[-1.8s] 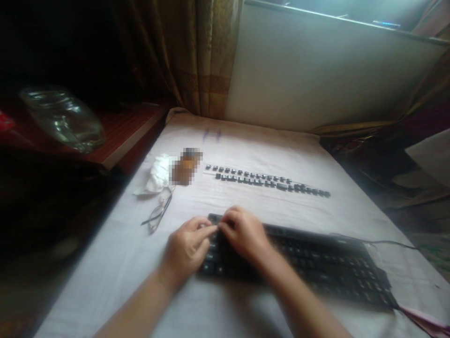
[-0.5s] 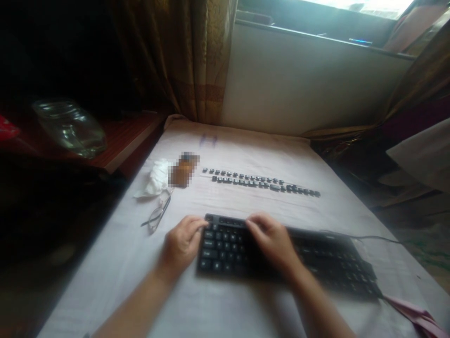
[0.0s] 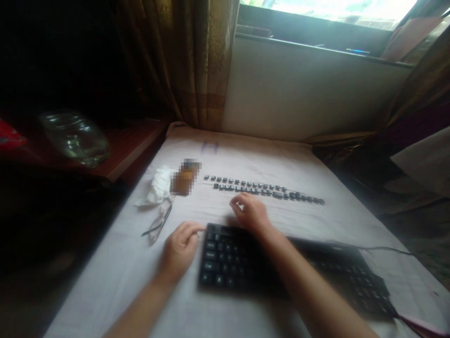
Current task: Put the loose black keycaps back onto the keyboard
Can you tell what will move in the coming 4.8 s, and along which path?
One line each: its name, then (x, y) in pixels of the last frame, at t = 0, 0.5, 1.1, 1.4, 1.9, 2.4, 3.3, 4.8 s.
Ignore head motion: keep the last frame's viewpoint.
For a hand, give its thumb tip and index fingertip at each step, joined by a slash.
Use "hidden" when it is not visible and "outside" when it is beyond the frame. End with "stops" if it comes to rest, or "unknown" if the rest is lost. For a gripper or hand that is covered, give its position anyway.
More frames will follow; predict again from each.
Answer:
black keycap: (216, 186) (216, 186) (215, 185) (215, 186) (226, 236) stops
left hand: (193, 233)/(205, 231) (193, 234)/(205, 232) (193, 235)/(206, 232) (193, 234)/(206, 232) (208, 246)/(219, 237) (211, 250)/(222, 241) stops
right hand: (234, 203)/(231, 206) (219, 188)/(216, 187) (217, 186)/(215, 183) (217, 185)/(214, 184) (233, 241)/(229, 236) (230, 238)/(224, 239) (229, 243)/(224, 237) (226, 236)/(223, 239)

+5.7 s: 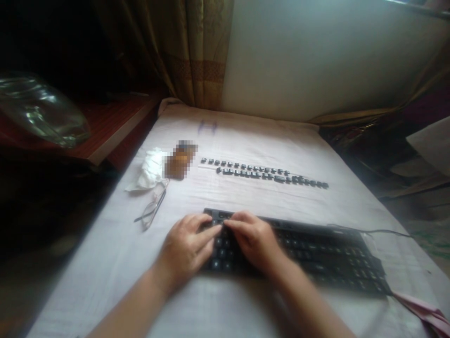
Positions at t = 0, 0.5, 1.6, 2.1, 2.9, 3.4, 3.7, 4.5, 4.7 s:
black keycap: (219, 171) (219, 171) (219, 171) (219, 169) (231, 225) (232, 224) (233, 223) (229, 226) (229, 226)
left hand: (209, 238)/(222, 227) (210, 237)/(222, 227) (196, 218)/(205, 216) (197, 219)/(206, 217) (213, 241)/(224, 232) (223, 248)/(230, 231) (224, 247)/(230, 229) (224, 247)/(228, 230) (216, 240)/(222, 227)
right hand: (236, 226)/(222, 224) (234, 227)/(222, 228) (226, 175)/(221, 171) (220, 170)/(219, 171) (234, 227)/(231, 224) (233, 226)/(227, 222) (235, 227)/(227, 220) (248, 225)/(238, 218) (261, 222)/(251, 219)

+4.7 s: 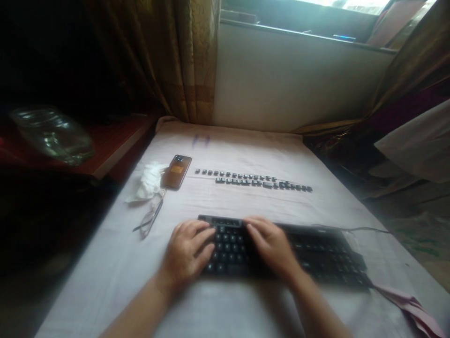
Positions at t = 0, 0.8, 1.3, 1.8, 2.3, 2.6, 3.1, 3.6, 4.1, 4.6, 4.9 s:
black keycap: (217, 180) (217, 180) (218, 179) (229, 229) stops
left hand: (209, 244)/(215, 232) (197, 228)/(204, 224) (197, 227)/(204, 224) (217, 252)/(223, 241) (232, 265)/(228, 236) (232, 264)/(229, 236) (234, 262)/(229, 235) (233, 261)/(229, 233) (232, 259)/(229, 234) stops
right hand: (249, 226)/(241, 224) (221, 183)/(218, 178) (220, 181)/(217, 180) (234, 233)/(229, 229) (232, 233)/(227, 229) (232, 232)/(225, 229) (233, 229)/(227, 230) (234, 226)/(230, 229) (231, 227)/(229, 230) stops

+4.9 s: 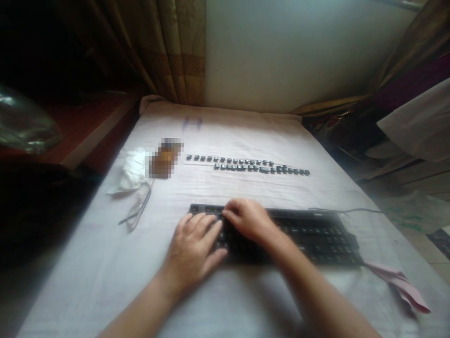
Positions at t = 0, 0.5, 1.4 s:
right hand: (225, 212)/(223, 215) (225, 212)/(224, 216) (230, 223)/(223, 219)

